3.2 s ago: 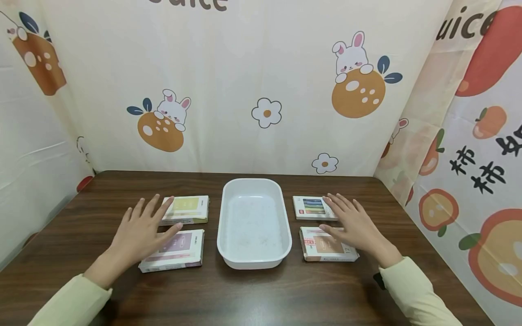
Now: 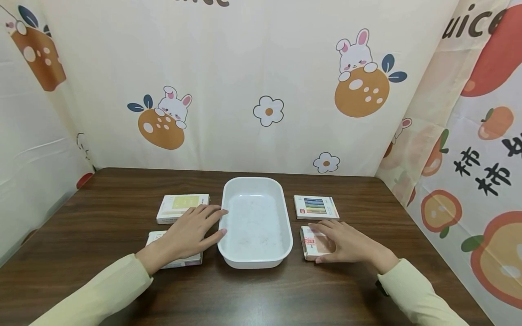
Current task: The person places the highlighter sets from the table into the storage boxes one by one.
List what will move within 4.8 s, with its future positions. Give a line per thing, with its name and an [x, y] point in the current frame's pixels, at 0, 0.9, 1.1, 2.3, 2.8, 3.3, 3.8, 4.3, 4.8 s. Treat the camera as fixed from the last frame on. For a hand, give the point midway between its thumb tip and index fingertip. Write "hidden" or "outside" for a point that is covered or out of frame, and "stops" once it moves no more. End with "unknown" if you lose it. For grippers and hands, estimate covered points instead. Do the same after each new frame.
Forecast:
white and tan highlighter box: [329, 244] [327, 227] [324, 220] [302, 198] [287, 197] [273, 195] [261, 195] [259, 199] [257, 205]
right hand: [313, 245] [309, 228] [306, 222] [285, 200] [270, 199] [255, 197] [243, 198] [243, 201] [240, 206]

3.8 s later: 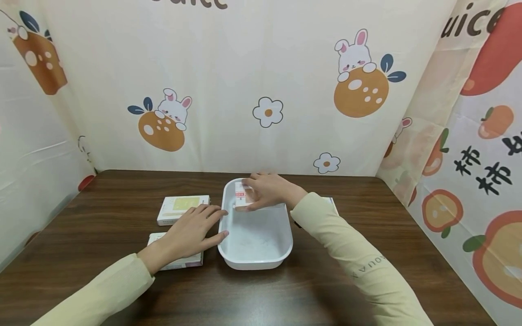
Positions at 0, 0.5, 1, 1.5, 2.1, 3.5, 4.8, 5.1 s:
white and tan highlighter box: [260, 196] [258, 200] [256, 205] stops
right hand: [243, 198] [243, 202] [240, 206] [240, 208] [240, 209] [256, 198] [300, 198] [302, 203]

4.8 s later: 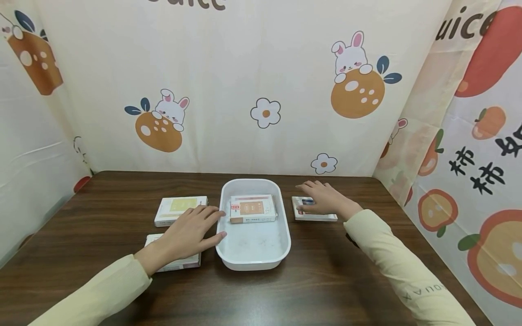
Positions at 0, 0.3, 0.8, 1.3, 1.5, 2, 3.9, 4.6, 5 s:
white highlighter box with multicolor stripes: [314, 208] [314, 208] [314, 208] [314, 208] [314, 208] [314, 208] [290, 194] [268, 200] [260, 201]
right hand: [297, 199] [300, 203] [303, 207] [303, 210] [303, 210] [303, 209] [278, 197] [257, 203] [247, 204]

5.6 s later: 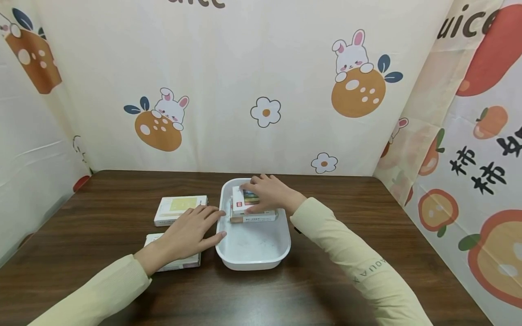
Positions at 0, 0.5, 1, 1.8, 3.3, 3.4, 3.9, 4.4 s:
right hand: [242, 202] [240, 206] [240, 206] [245, 203] [276, 211] [276, 213] stops

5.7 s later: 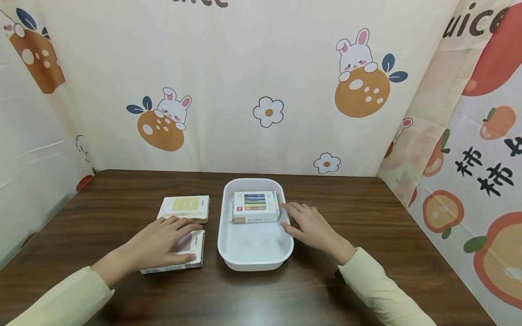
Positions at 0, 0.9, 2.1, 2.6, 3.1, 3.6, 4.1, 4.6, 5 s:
white and purple highlighter box: [174, 251] [174, 251] [173, 243] [175, 233] [188, 224] [208, 223] [227, 218] [244, 217] [249, 219]
left hand: [197, 243] [195, 252] [193, 243] [196, 232] [210, 225] [230, 224] [248, 221] [265, 219] [270, 222]

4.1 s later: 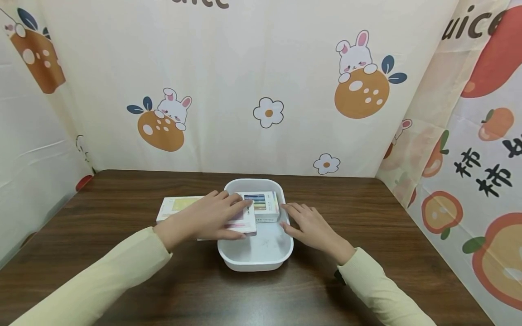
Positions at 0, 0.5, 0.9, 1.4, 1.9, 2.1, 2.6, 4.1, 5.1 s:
white and purple highlighter box: [227, 218] [244, 217] [249, 220] [251, 229] [253, 235] stops
left hand: [248, 221] [265, 220] [270, 222] [273, 232] [274, 237] [275, 239] [275, 240] [262, 227] [221, 200]

